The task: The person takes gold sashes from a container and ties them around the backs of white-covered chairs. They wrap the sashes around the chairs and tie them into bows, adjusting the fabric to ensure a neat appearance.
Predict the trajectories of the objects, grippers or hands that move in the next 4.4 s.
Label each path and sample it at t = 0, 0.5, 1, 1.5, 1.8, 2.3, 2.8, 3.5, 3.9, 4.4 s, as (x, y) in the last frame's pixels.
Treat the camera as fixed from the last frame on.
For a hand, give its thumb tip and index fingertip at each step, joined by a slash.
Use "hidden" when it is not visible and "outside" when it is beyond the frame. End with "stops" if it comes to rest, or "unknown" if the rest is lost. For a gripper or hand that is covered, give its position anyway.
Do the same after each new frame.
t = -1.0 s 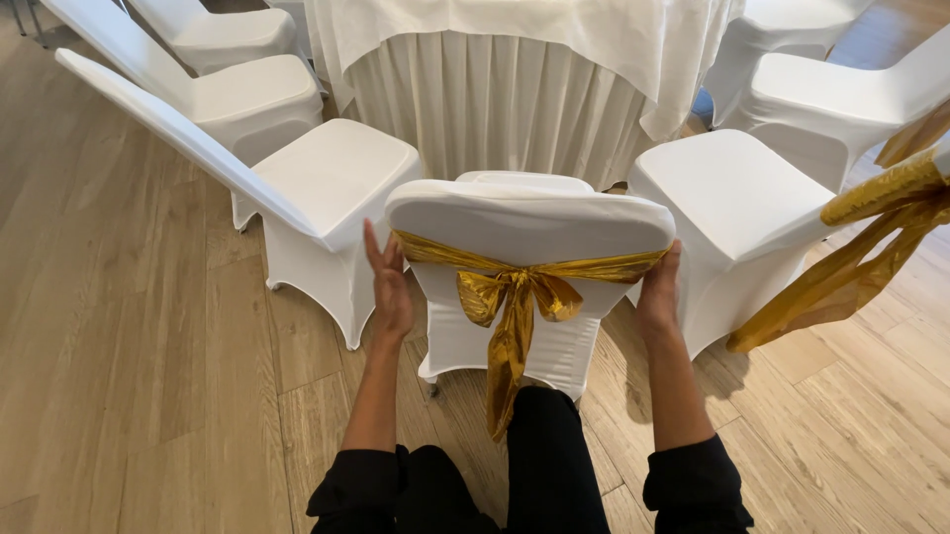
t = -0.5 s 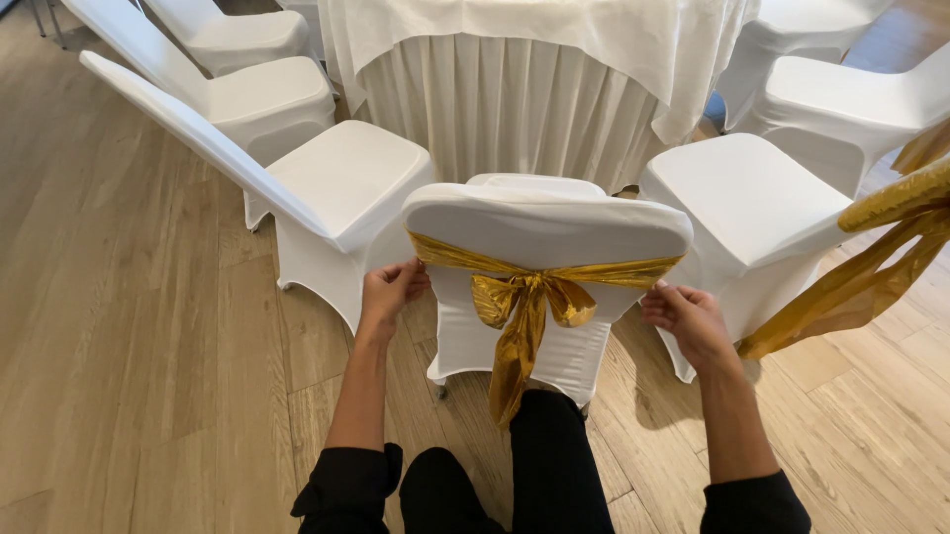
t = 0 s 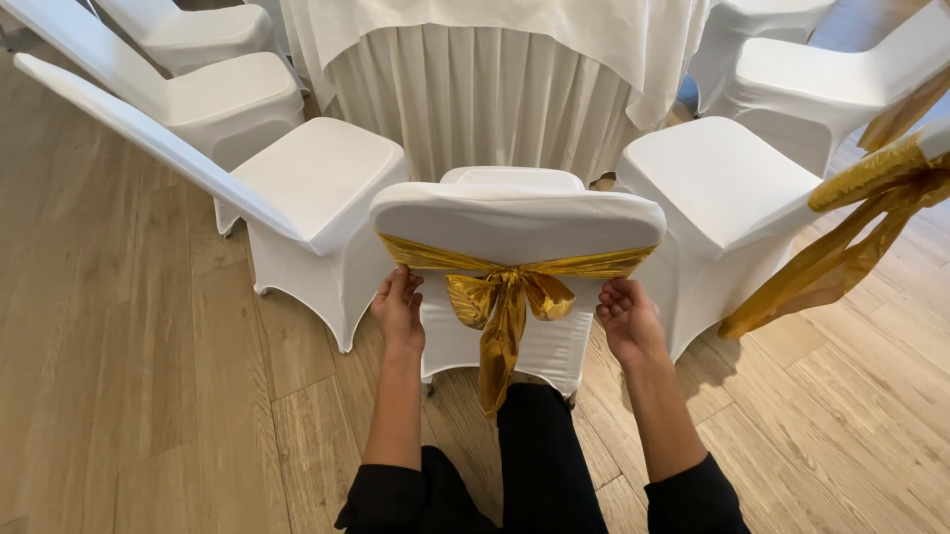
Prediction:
left hand: (404, 268)/(407, 271) (351, 252)/(353, 242) (366, 248)/(376, 203) (386, 256)/(374, 215) (357, 268)/(363, 221) (398, 273)/(369, 220) (399, 260)/(373, 217) (311, 206)/(408, 201) (315, 221)/(407, 207) (364, 281)/(371, 220)
right hand: (616, 282)/(613, 283) (678, 261)/(661, 255) (660, 215)/(650, 214) (659, 218)/(637, 228) (691, 238)/(646, 213) (668, 239)/(642, 217) (668, 209)/(639, 221) (694, 190)/(592, 220) (732, 217)/(610, 221) (675, 249)/(633, 216)

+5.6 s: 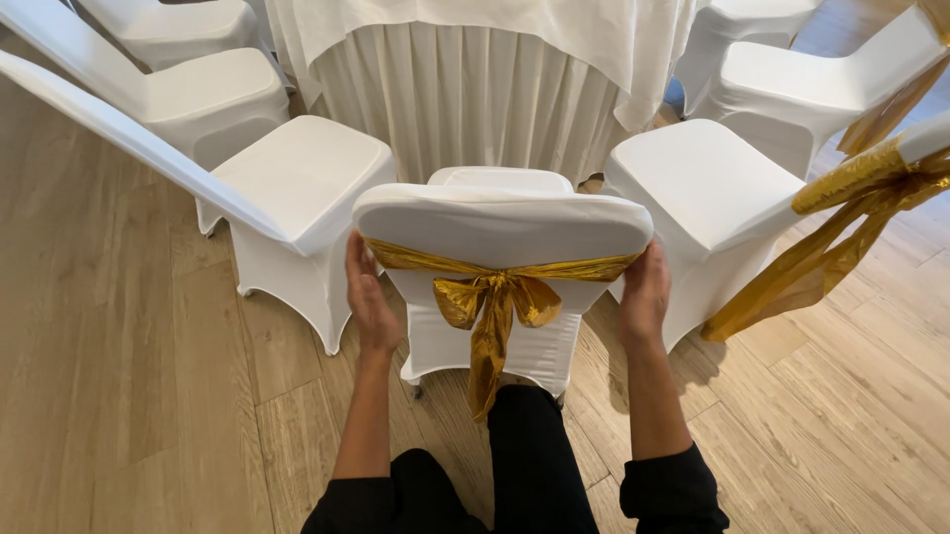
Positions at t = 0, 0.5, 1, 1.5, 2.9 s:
gold satin sash: (497, 283) (499, 281) (500, 282) (498, 277) (510, 158)
white-covered chair: (499, 261) (501, 260) (503, 261) (503, 254) (506, 87)
left hand: (365, 279)/(350, 230) (394, 276)/(354, 225) (368, 273)/(351, 224) (387, 279)/(356, 224) (370, 125)/(373, 177)
right hand: (657, 251)/(641, 229) (657, 218)/(643, 212) (673, 267)/(655, 232) (622, 278)/(653, 234) (643, 153)/(639, 182)

